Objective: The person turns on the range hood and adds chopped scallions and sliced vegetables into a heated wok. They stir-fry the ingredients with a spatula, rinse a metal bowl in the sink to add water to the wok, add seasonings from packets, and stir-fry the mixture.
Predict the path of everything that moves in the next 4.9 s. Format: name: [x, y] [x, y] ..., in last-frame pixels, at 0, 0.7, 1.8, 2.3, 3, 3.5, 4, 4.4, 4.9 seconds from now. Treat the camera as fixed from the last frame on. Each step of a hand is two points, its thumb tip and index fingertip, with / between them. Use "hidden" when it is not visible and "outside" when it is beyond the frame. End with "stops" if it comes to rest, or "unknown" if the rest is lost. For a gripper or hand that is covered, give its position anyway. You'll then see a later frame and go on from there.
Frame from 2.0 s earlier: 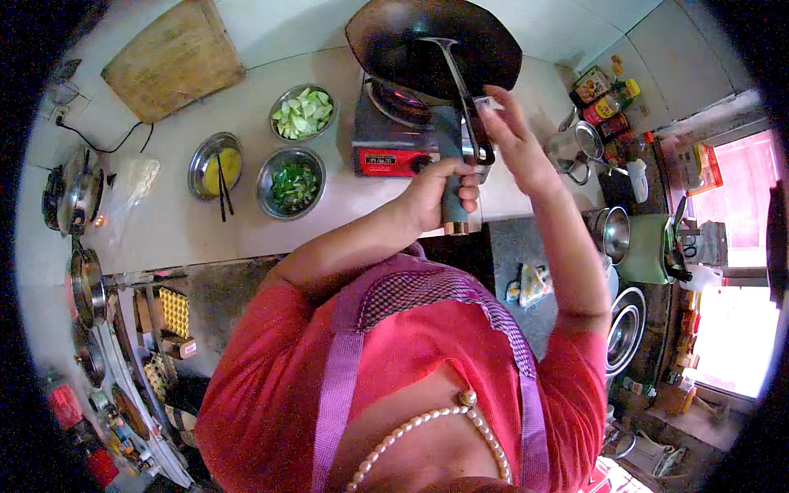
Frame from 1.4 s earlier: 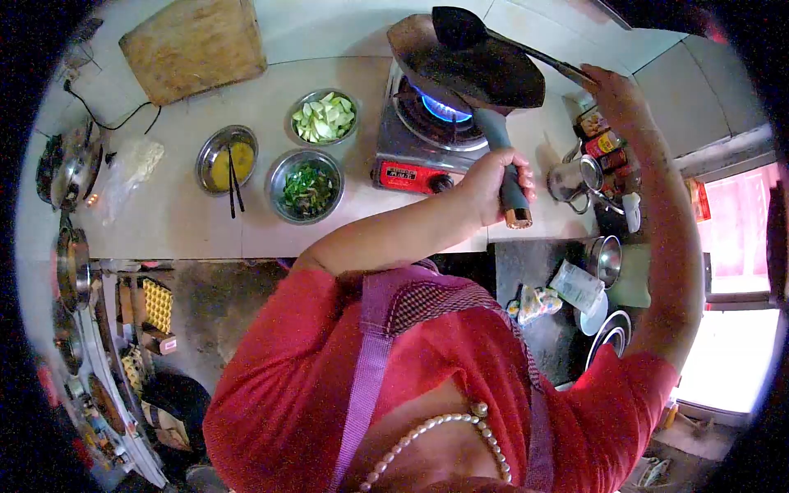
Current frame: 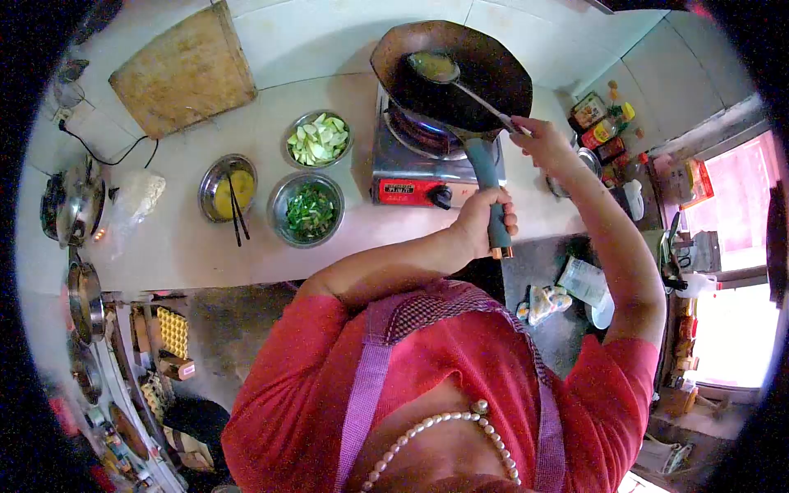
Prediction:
dark wok with blue-grey handle: [451, 79] [530, 94] [557, 110] [535, 102] [500, 92] [457, 87] [447, 93] [439, 89] [437, 87]
long metal spatula: [475, 96] [582, 130] [645, 214] [647, 199] [609, 147] [547, 133] [505, 96] [514, 80] [517, 109]
left hand: [509, 196]/[505, 196] [508, 211]/[503, 204] [516, 203]/[513, 198] [497, 204]/[495, 200] [469, 210]/[467, 205] [436, 218]/[432, 212] [447, 199]/[439, 205] [446, 197]/[437, 203] [442, 195]/[439, 198]
right hand: [513, 136]/[512, 122] [620, 186]/[619, 164] [659, 260]/[663, 247] [669, 255]/[666, 233] [660, 211]/[665, 188] [613, 173]/[612, 152] [593, 146]/[577, 118] [585, 126]/[578, 102] [588, 127]/[585, 127]

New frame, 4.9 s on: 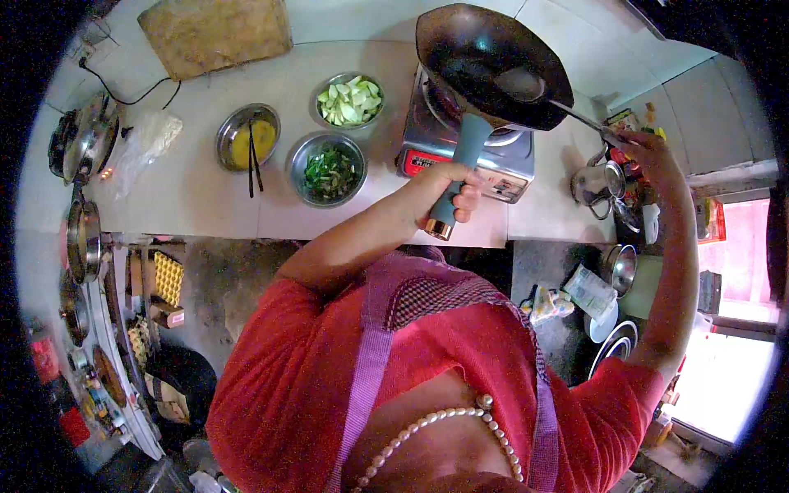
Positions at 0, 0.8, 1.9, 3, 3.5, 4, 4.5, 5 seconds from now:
dark wok with blue-grey handle: [493, 68] [496, 64] [513, 73] [522, 79] [504, 74] [498, 70] [497, 66] [497, 62]
long metal spatula: [562, 108] [544, 93] [597, 129] [669, 229] [661, 244] [611, 125] [518, 97] [485, 102]
left hand: [480, 176]/[475, 179] [490, 162]/[480, 168] [496, 194]/[492, 189] [518, 199]/[519, 194] [493, 188]/[496, 185] [473, 168]/[472, 173] [468, 162]/[471, 184] [450, 166]/[475, 179]
right hand: [628, 142]/[624, 141] [606, 119]/[600, 110] [647, 206]/[646, 192] [682, 278]/[688, 269] [675, 294]/[674, 287] [654, 214]/[664, 194] [559, 155]/[561, 145] unknown

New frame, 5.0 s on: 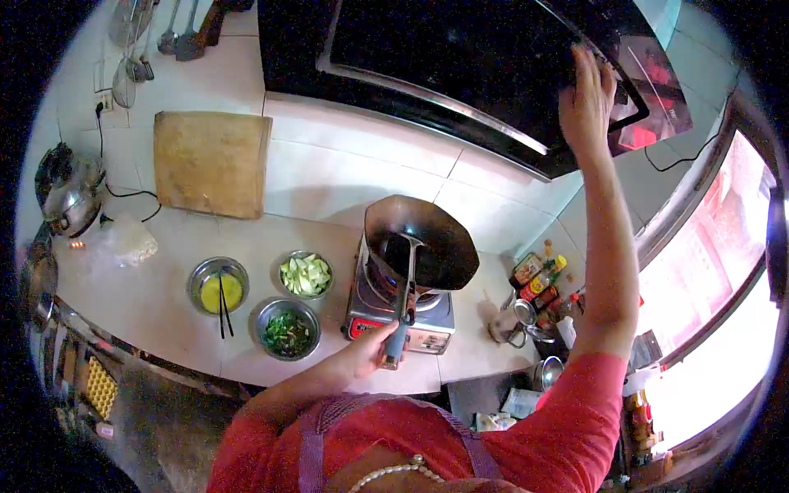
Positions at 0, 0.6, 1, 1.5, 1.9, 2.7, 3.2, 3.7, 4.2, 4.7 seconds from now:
long metal spatula: [409, 279] [409, 279] [409, 279] [409, 279] [409, 279] [409, 279] [409, 279] [432, 275] [490, 291] [468, 268]
left hand: [392, 321]/[409, 330] [380, 327]/[393, 333] [355, 335]/[358, 340] [283, 363]/[286, 366] [274, 351]/[276, 354] [276, 352]/[278, 351] [276, 365]/[274, 356] [284, 361]/[284, 355] stops
right hand: [577, 86]/[576, 48] [587, 32]/[590, 14] [511, 158]/[499, 130] [475, 342]/[474, 331] [380, 373]/[375, 368] [394, 347]/[398, 327] [429, 346]/[426, 334] [451, 319]/[456, 287] [535, 311]/[533, 294] [502, 298]/[504, 284]

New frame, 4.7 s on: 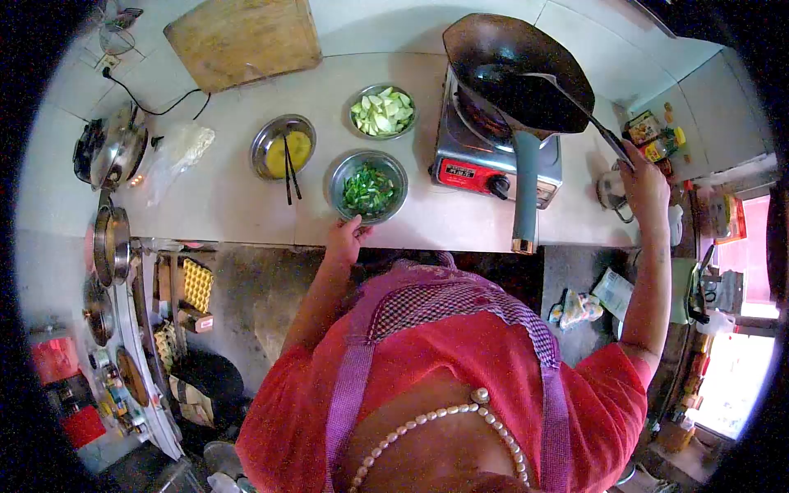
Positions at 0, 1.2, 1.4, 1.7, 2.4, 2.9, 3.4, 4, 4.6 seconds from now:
long metal spatula: [584, 111] [610, 103] [594, 94] [573, 98] [564, 90] [670, 170] [681, 238] [687, 222] [687, 223]
left hand: [358, 217]/[359, 212] [549, 177]/[548, 183] [547, 184]/[541, 188] [545, 183]/[543, 185] [542, 194]/[540, 198] stops
right hand: [627, 164]/[630, 145] [661, 155]/[657, 139] [654, 138]/[647, 117] [641, 119]/[630, 107] [627, 149]/[622, 133] [707, 249]/[707, 234] [697, 286]/[699, 275] [702, 281]/[710, 265] [701, 284]/[707, 265]

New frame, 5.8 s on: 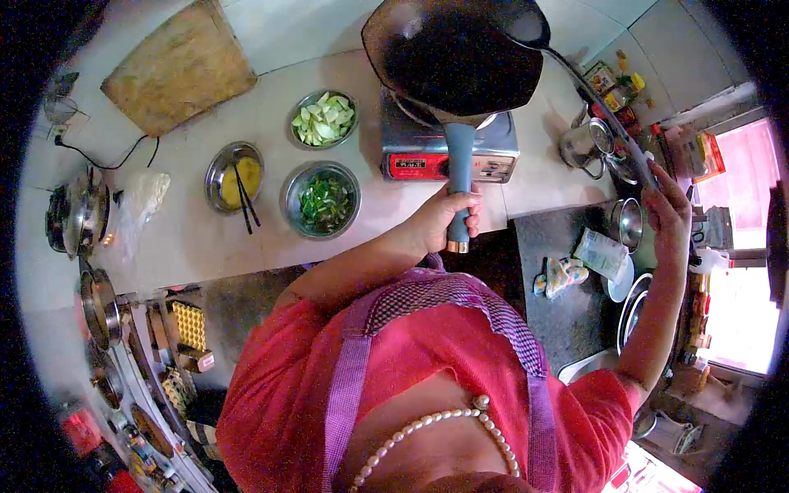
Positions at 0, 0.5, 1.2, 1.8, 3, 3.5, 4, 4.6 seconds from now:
long metal spatula: [589, 92] [535, 69] [492, 69] [496, 91] [524, 125] stops
steel bowl for chopped scallions: [322, 198] [322, 198] [320, 200] [336, 62] outside outside outside outside
left hand: [477, 199]/[477, 191] [455, 162]/[481, 173] [325, 232]/[327, 231] [325, 103]/[325, 92] [394, 12]/[387, 13] [381, 3]/[376, 5] [346, 0]/[343, 3] [319, 17]/[317, 19]
right hand: [652, 187]/[652, 163] [598, 133]/[591, 106] [558, 128]/[541, 103] [495, 72]/[486, 46] [430, 36]/[421, 23] [430, 13]/outside [448, 30]/[427, 14] [445, 27]/[429, 16]

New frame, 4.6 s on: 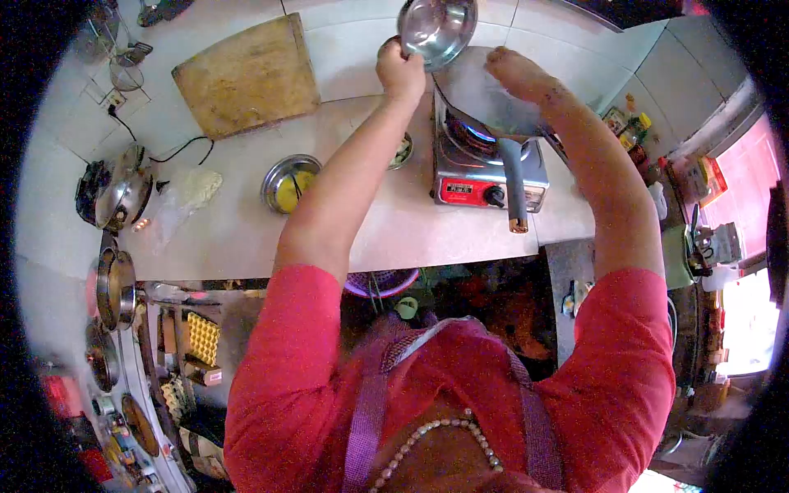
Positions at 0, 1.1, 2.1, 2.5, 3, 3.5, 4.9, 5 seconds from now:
long metal spatula: [556, 147] [556, 147] [573, 106] [557, 95] [573, 104] [599, 127] [577, 119] [578, 116]
steel bowl for chopped scallions: [436, 30] [599, 333] [606, 317] stops
steel bowl for pale green vegetable slices: [399, 150] [399, 150] [480, 46] [474, 44] [478, 55] [524, 47] [517, 34] [512, 30]
left hand: [414, 49]/[412, 51] [368, 169]/[369, 173] [433, 59]/[432, 54] [426, 57]/[421, 52] [433, 61]/[428, 54] [471, 53]/[470, 46] [466, 37]/[468, 30] [464, 36]/[462, 27]
right hand: [496, 72]/[484, 62] [591, 353]/[590, 353] [609, 130]/[600, 112] [590, 105]/[585, 98] [618, 127]/[605, 111] [640, 162]/[633, 144] [629, 161]/[625, 143] [632, 161]/[624, 141]

